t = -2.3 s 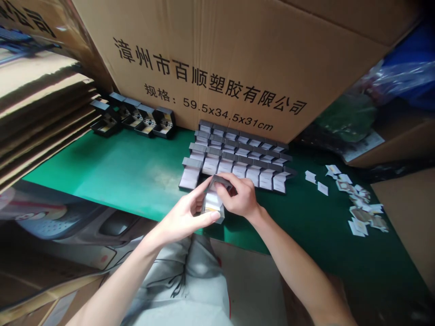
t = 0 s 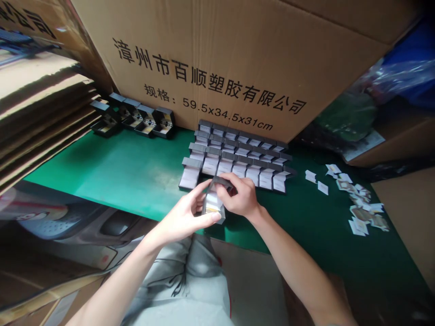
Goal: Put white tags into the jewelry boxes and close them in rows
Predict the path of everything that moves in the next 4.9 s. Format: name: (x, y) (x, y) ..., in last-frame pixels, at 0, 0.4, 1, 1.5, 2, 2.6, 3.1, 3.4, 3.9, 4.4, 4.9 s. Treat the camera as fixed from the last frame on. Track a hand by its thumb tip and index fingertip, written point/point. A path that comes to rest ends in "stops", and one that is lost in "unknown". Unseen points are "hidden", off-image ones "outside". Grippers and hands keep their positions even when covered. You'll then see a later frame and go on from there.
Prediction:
open gray jewelry box with white lining: (214, 200) (214, 200) (215, 201) (215, 201) (215, 199) (217, 198) (216, 197) (217, 198) (214, 190) (209, 188) (209, 188)
white tag insert: hidden hidden hidden hidden hidden hidden hidden (356, 209) (339, 190) (246, 191) (224, 185)
left hand: (217, 213)/(211, 181) (217, 213)/(211, 181) (217, 213)/(212, 181) (217, 214)/(211, 181) (218, 213)/(211, 179) (218, 212)/(211, 178) (220, 211)/(211, 178) (221, 210)/(211, 178) (218, 206)/(204, 171) (217, 203)/(203, 169) (216, 202)/(204, 169)
right hand: (219, 185)/(217, 183) (219, 185)/(218, 183) (220, 185)/(218, 183) (220, 185)/(217, 182) (219, 186)/(217, 179) (330, 188)/(334, 182) (347, 209)/(353, 207) (348, 207)/(351, 201) (333, 193)/(340, 187) (250, 201)/(245, 188) (228, 194)/(223, 178)

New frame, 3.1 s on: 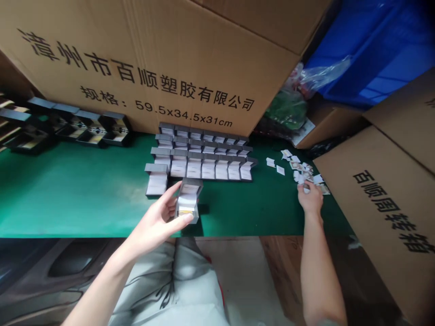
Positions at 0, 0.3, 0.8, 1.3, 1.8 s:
open gray jewelry box with white lining: (188, 200) (189, 201) (185, 194) (179, 192) (179, 192)
white tag insert: hidden (305, 184) (291, 172) (215, 188) (194, 187)
left hand: (192, 212)/(182, 182) (193, 211)/(181, 182) (191, 208)/(173, 177) (188, 205)/(171, 174) (187, 204)/(171, 175)
right hand: (300, 186)/(304, 183) (300, 183)/(301, 179) (287, 175)/(292, 169) (221, 196)/(214, 185) (199, 195)/(191, 180)

